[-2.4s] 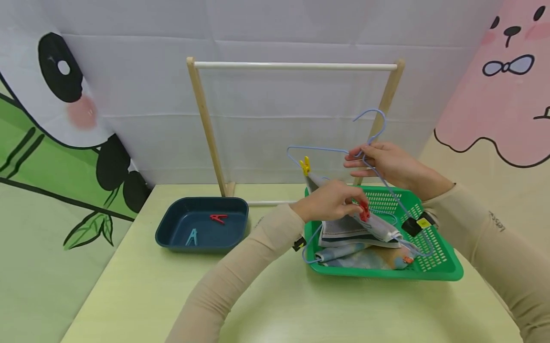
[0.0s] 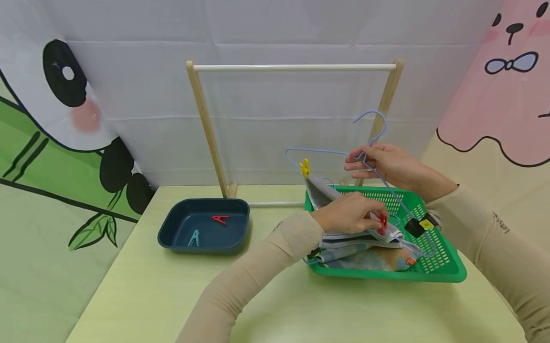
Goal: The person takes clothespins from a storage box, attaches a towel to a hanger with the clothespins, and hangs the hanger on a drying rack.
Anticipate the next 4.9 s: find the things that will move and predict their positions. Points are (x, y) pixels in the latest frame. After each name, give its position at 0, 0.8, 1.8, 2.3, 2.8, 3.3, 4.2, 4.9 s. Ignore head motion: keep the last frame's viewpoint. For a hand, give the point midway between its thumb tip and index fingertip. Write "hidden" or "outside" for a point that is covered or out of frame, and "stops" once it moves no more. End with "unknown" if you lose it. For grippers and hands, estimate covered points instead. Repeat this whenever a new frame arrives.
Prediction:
blue wire hanger: (361, 158) (365, 157) (368, 161) (369, 162) (372, 161) (373, 159) (370, 138) (356, 116)
gray towel with cartoon print: (352, 234) (352, 233) (352, 218) (354, 218) (357, 217) (357, 216) (351, 207) (340, 196)
yellow clothespin: (305, 168) (306, 168) (309, 180) (310, 186) (313, 189) (313, 189) (306, 170) (291, 151)
red clothespin: (382, 225) (384, 224) (396, 220) (400, 216) (405, 210) (403, 201) (404, 182) (392, 167)
left hand: (375, 223) (371, 221) (320, 168) (310, 161) (316, 169) (315, 168) (309, 149) (294, 128)
right hand: (346, 154) (350, 153) (355, 157) (357, 157) (359, 156) (359, 160) (379, 153) (380, 139)

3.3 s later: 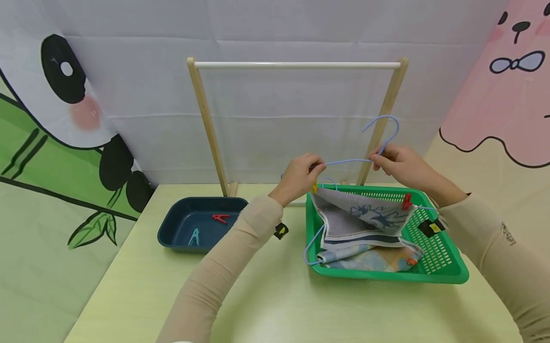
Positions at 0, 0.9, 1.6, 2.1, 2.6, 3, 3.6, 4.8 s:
blue wire hanger: (376, 159) (373, 138) (359, 115) (343, 104) (329, 94) (318, 93) (300, 94) (283, 99)
gray towel with cartoon print: (359, 216) (354, 207) (343, 196) (328, 193) (317, 186) (308, 184) (298, 181) (286, 183)
yellow clothespin: (315, 189) (308, 170) (293, 150) (278, 142) (266, 135) (260, 133) (251, 135) (240, 140)
red clothespin: (407, 202) (407, 183) (395, 167) (379, 159) (367, 152) (357, 152) (338, 151) (319, 152)
left hand: (317, 168) (311, 148) (296, 126) (281, 116) (267, 106) (260, 105) (249, 104) (239, 110)
right hand: (362, 159) (382, 153) (384, 139) (383, 139) (381, 138) (371, 138) (351, 137) (330, 137)

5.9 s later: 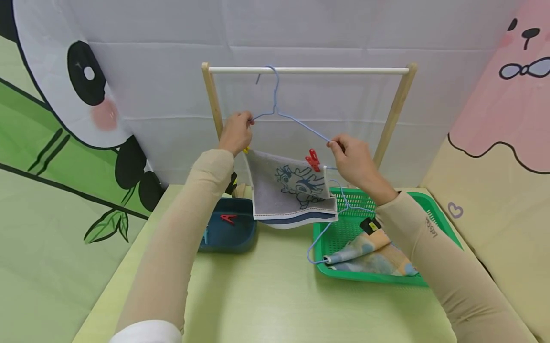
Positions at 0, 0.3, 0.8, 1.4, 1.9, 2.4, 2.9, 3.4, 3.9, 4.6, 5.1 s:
blue wire hanger: (276, 113) (274, 114) (268, 115) (262, 115) (256, 115) (252, 116) stops
gray towel with cartoon print: (290, 190) (287, 189) (281, 187) (275, 185) (271, 184) (268, 184) (268, 184) (270, 182) (267, 181) (262, 181) (267, 180)
red clothespin: (313, 160) (310, 161) (302, 163) (294, 164) (286, 166) (281, 166) (281, 167) (284, 163) (279, 164) (271, 165) (280, 162)
left hand: (244, 123) (250, 121) (245, 120) (240, 118) (239, 115) (236, 114) (239, 112) (235, 116) (236, 113) (235, 112) (235, 125)
right hand: (320, 145) (317, 148) (308, 150) (299, 153) (290, 155) (284, 156) (284, 160) (291, 164) (286, 164) (279, 170) (295, 172)

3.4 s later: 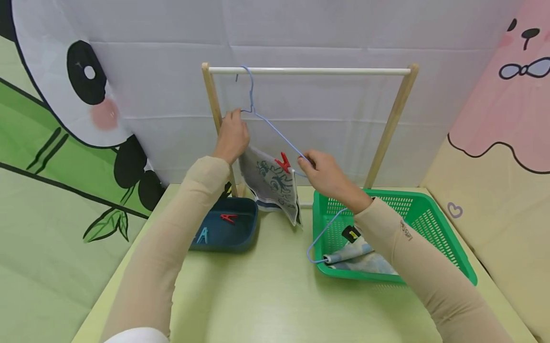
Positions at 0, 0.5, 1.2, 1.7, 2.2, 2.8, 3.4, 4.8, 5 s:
red clothespin: (284, 163) (278, 163) (271, 165) (280, 162) (285, 159) stops
left hand: (235, 116) (236, 112) (235, 112) (235, 125) (227, 174) (224, 202) (213, 219) (207, 233) (208, 230)
right hand: (291, 163) (286, 164) (278, 169) (295, 172) (319, 168) (345, 182) (351, 196) (345, 209) (344, 209)

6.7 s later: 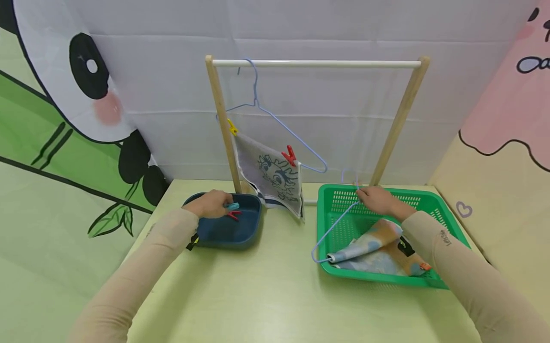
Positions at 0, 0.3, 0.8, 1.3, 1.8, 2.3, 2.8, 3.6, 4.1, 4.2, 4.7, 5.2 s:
blue wire hanger: (358, 200) (364, 195) (377, 188) (385, 183) (391, 175) (401, 168) (408, 162) (414, 161) (414, 162) (414, 162) (411, 165) (408, 166)
pastel dotted towel: (381, 252) (380, 252) (380, 250) (381, 248) (380, 246) (382, 243) stops
light blue clothespin: (233, 206) (234, 204) (237, 200) (244, 196) (256, 190) (266, 189) (274, 190) (301, 185) (325, 189) (327, 190) (334, 198) (334, 200)
left hand: (225, 209) (227, 205) (230, 199) (237, 195) (250, 189) (259, 188) (264, 189) (293, 180) (314, 186) (317, 188) (325, 198) (326, 200)
right hand: (351, 198) (355, 193) (368, 185) (376, 179) (381, 172) (391, 164) (399, 157) (405, 155) (403, 159) (402, 159) (399, 161) (396, 161)

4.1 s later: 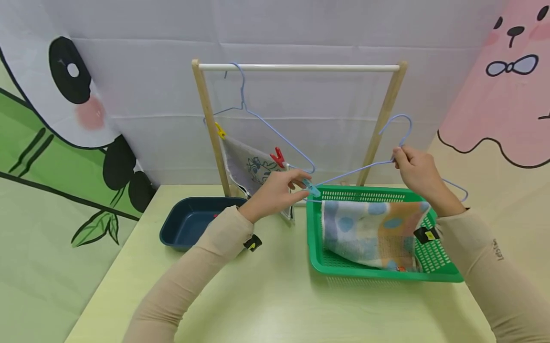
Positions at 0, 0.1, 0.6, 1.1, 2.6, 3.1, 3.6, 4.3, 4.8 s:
blue wire hanger: (396, 160) (396, 160) (393, 163) stops
light blue clothespin: (313, 189) (315, 190) (321, 197) (321, 199) (322, 202) (323, 201) (322, 201) (323, 196) (323, 194)
left hand: (303, 186) (305, 188) (313, 198) (315, 200) (316, 203) (317, 203) (317, 203) (318, 197) (306, 201)
right hand: (386, 158) (385, 158) (383, 160) (379, 160) (375, 160) (375, 160) (373, 161) (377, 160) (378, 160)

